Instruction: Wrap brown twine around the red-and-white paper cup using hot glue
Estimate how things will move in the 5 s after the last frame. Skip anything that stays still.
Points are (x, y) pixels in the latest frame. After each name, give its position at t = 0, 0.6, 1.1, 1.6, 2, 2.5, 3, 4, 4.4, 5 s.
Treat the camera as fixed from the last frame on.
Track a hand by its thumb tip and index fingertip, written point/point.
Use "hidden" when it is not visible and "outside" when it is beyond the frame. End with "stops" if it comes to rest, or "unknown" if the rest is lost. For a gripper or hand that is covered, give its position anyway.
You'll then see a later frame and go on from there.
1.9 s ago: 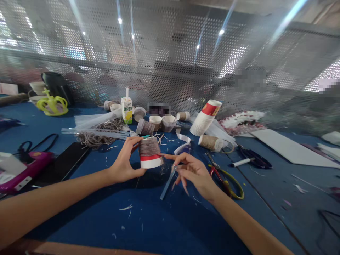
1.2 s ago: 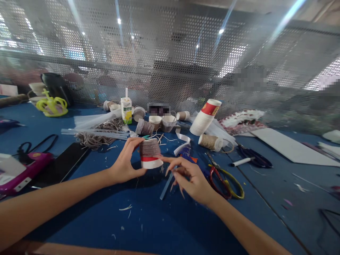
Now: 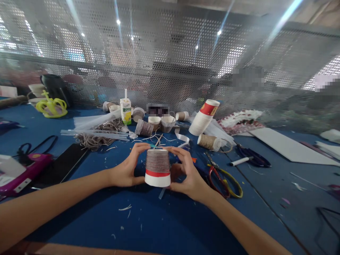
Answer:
twine-wrapped red-and-white paper cup: (158, 168) (155, 159) (155, 157) (152, 152) (142, 148) (151, 154) (149, 150) stops
blue hot glue gun: (186, 152) (186, 152) (186, 152) (186, 152) (186, 152) (193, 144) (191, 156) (189, 164) (191, 163) (193, 160)
left hand: (150, 178)/(152, 147) (149, 172)/(150, 144) (147, 169)/(148, 142) (146, 165)/(143, 139) (142, 166)/(130, 138) (145, 167)/(140, 141) (142, 163)/(141, 138) (143, 166)/(143, 140) (142, 166)/(142, 140) (142, 164)/(140, 139)
right hand: (163, 185)/(169, 150) (168, 191)/(172, 178) (188, 158)/(185, 158) (187, 163)/(183, 173) (186, 160)/(193, 151) (189, 150)/(194, 146) (183, 161)/(180, 165) (175, 169)/(180, 174) (176, 167)/(182, 176) (178, 166)/(180, 169)

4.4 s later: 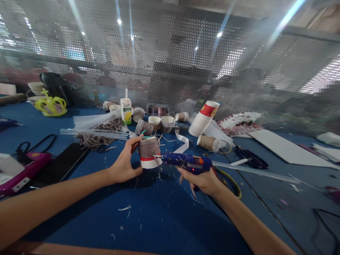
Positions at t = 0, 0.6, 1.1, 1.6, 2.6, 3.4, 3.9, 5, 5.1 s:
blue hot glue gun: (191, 164) (194, 161) (194, 159) (191, 157) (182, 155) (182, 155) (182, 155) (182, 155) (185, 160)
left hand: (142, 166)/(142, 140) (142, 164)/(140, 139) (143, 165)/(140, 139) (144, 166)/(139, 140) (143, 166)/(143, 140) (145, 169)/(143, 142) (145, 171)/(142, 143) (150, 169)/(145, 138) (147, 163)/(143, 138)
right hand: (176, 168)/(182, 176) (178, 166)/(180, 169) (177, 164)/(184, 169) (177, 160)/(183, 167) (169, 179)/(170, 169) (186, 161)/(180, 171) (187, 147)/(182, 159) (172, 165)/(185, 144) (181, 166)/(192, 159)

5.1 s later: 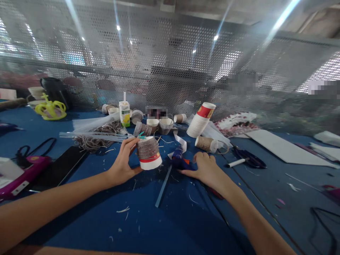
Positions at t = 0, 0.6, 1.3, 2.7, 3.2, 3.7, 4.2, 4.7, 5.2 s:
blue hot glue gun: (181, 161) (178, 160) (199, 143) (184, 166) (186, 165) (189, 162) (189, 159) (181, 159) (175, 156)
right hand: (179, 167)/(190, 160) (182, 166)/(187, 150) (192, 149)/(191, 148) (171, 172)/(182, 185) (172, 172)/(185, 181) (173, 170)/(188, 180) (175, 163)/(184, 170) (176, 164)/(176, 150) (161, 188)/(156, 179)

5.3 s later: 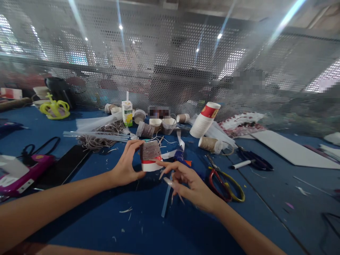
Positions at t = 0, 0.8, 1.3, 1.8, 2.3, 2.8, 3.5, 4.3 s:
strand of brown twine: hidden hidden hidden hidden hidden hidden (136, 143) (138, 127)
left hand: (145, 168)/(146, 142) (145, 170)/(146, 143) (146, 170)/(146, 143) (144, 171)/(149, 144) (144, 156)/(141, 136) unknown
right hand: (168, 181)/(164, 177) (177, 168)/(173, 172) (192, 152)/(186, 161) (183, 158)/(176, 169) (188, 153)/(185, 166) (185, 155)/(185, 176) (172, 157)/(171, 155) (143, 129)/(144, 135)

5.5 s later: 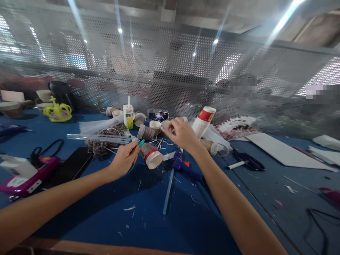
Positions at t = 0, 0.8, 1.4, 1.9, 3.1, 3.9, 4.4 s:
twine-wrapped red-and-white paper cup: (151, 156) (151, 156) (151, 156) (151, 156) (137, 141) (143, 149) (146, 150)
strand of brown twine: (150, 136) (149, 142) (149, 139) (151, 142) (157, 146) (160, 145) (162, 144)
left hand: (141, 145)/(140, 153) (139, 146)/(136, 152) (139, 145)/(137, 140) (139, 147)/(139, 143) (134, 151)/(121, 127) (143, 164)/(135, 136) (147, 163)/(140, 136)
right hand: (161, 131)/(163, 129) (167, 147)/(160, 128) (153, 138)/(158, 143) (158, 137)/(158, 134) (158, 133)/(159, 138) (148, 165)/(138, 130) (178, 168)/(175, 149)

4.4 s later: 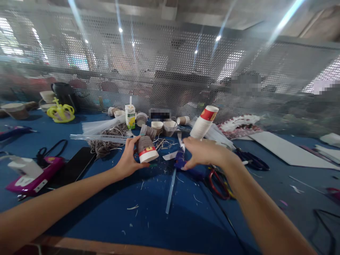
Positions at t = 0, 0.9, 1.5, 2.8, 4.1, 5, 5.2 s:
twine-wrapped red-and-white paper cup: (147, 149) (152, 159) (150, 157) (150, 158) (147, 153) (131, 143) (133, 144)
blue hot glue gun: (185, 164) (196, 146) (202, 144) (183, 162) hidden (197, 163) (197, 163)
white ribbon strip: (174, 152) (184, 138) (175, 151) stops
left hand: (148, 162)/(141, 136) (151, 173)/(149, 145) (150, 171)/(148, 145) (149, 170)/(149, 145) (146, 165)/(141, 141) (125, 148)/(121, 132) (126, 149)/(122, 132)
right hand: (180, 168)/(176, 149) (190, 146)/(187, 152) (190, 145)/(193, 153) (171, 168)/(183, 179) unknown

